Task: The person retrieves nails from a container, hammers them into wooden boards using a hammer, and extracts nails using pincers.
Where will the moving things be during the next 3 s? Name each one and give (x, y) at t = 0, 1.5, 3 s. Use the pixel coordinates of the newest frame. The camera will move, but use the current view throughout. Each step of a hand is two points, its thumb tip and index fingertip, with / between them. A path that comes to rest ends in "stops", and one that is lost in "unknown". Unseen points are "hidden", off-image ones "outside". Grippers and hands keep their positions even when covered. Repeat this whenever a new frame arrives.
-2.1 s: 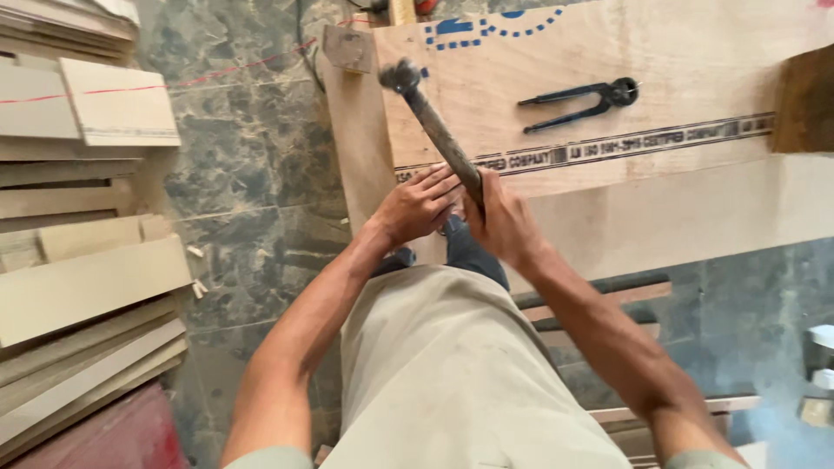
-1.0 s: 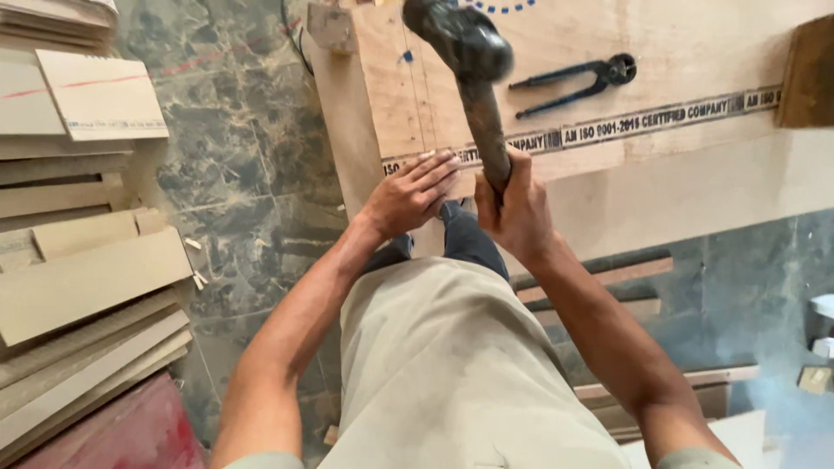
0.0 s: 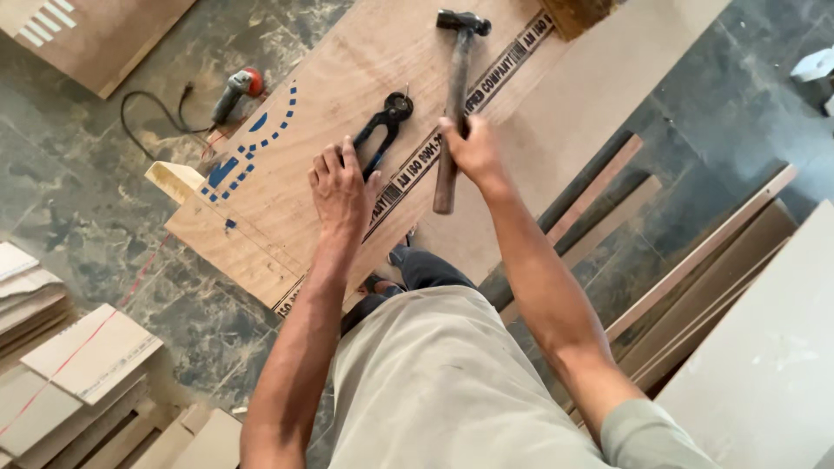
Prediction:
wooden-handled hammer: (455, 98) (411, 159) (411, 159)
black metal pincers: (379, 133) (217, 287) (212, 306)
left hand: (380, 176)/(342, 136) (198, 262)/(230, 254) (191, 156)/(157, 155)
right hand: (440, 118)/(454, 127) (255, 249)/(215, 247) (210, 201)/(212, 225)

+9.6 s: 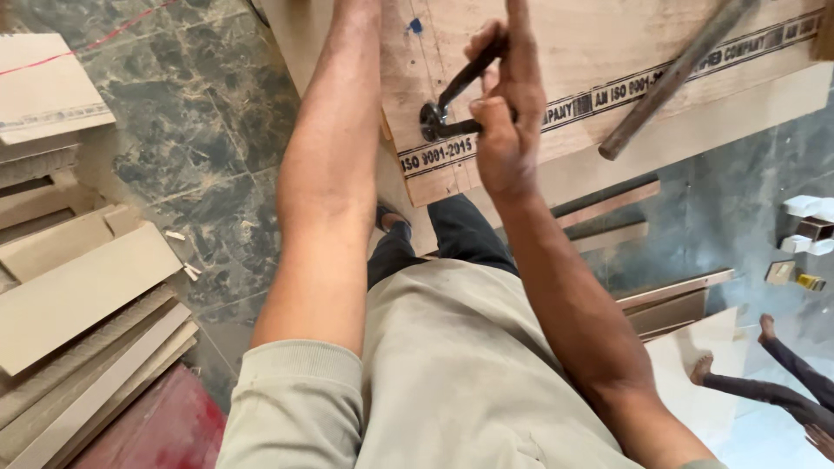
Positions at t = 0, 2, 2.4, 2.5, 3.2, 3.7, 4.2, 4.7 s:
black metal pincers: (463, 102) (465, 101) (464, 91) (441, 167) (476, 94) (499, 44) (405, 70) (617, 70)
right hand: (483, 112)/(511, 8) outside/(519, 20) outside/(508, 9) (378, 208)/(377, 204) unknown

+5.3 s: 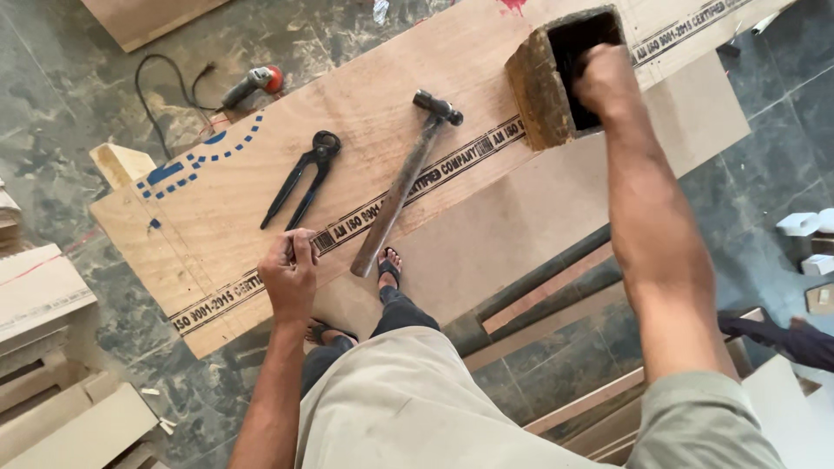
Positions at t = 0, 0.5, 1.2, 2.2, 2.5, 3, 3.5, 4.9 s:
wooden-handled hammer: (407, 180) (407, 180) (407, 180) (407, 180) (407, 180) (410, 159) (355, 233) (218, 237)
small bunch of nails: hidden hidden hidden (450, 165) (320, 237) (177, 264) (193, 250) hidden
left hand: (302, 232)/(312, 237) (310, 230)/(318, 233) (346, 222)/(352, 224) (330, 233)/(336, 232) (301, 256)/(296, 244) (185, 264)/(180, 261) (199, 251)/(190, 250) (233, 281)/(209, 263)
right hand: (583, 73)/(581, 72) (606, 80)/(605, 77) (578, 86)/(575, 75) (451, 168)/(458, 139) (337, 220)/(335, 206) (387, 188)/(426, 155) (361, 293)/(363, 267) (266, 308)/(280, 292)

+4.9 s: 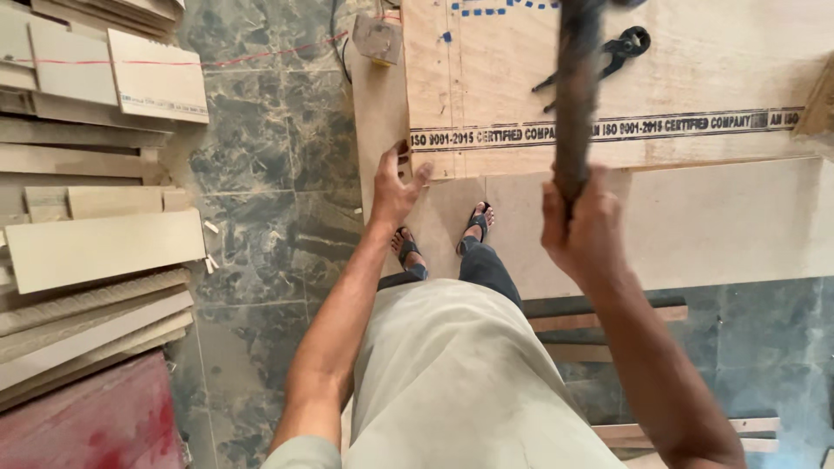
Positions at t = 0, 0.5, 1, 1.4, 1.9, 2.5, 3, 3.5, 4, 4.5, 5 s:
wooden-handled hammer: (576, 85) (560, 118) (514, 127) (562, 122) (483, 142) (554, 95) (698, 198) (476, 139) (488, 129) (543, 125) (481, 120)
left hand: (431, 165)/(404, 141) (433, 159)/(404, 138) (432, 159)/(405, 135) (435, 158)/(402, 132) (435, 158)/(399, 133) (430, 153)/(391, 130) (430, 154)/(391, 127) (431, 152)/(407, 129) (434, 153)/(403, 119) (435, 150)/(399, 114) (439, 146)/(397, 105)
right hand: (551, 184)/(565, 175) (541, 192)/(558, 186) (521, 193)/(539, 179) (532, 197)/(547, 188) (509, 188)/(527, 181) (527, 194)/(546, 193) (541, 202)/(541, 204) (490, 191)/(505, 182) (484, 195)/(500, 185) (503, 197)/(525, 184) (479, 177)/(493, 176)

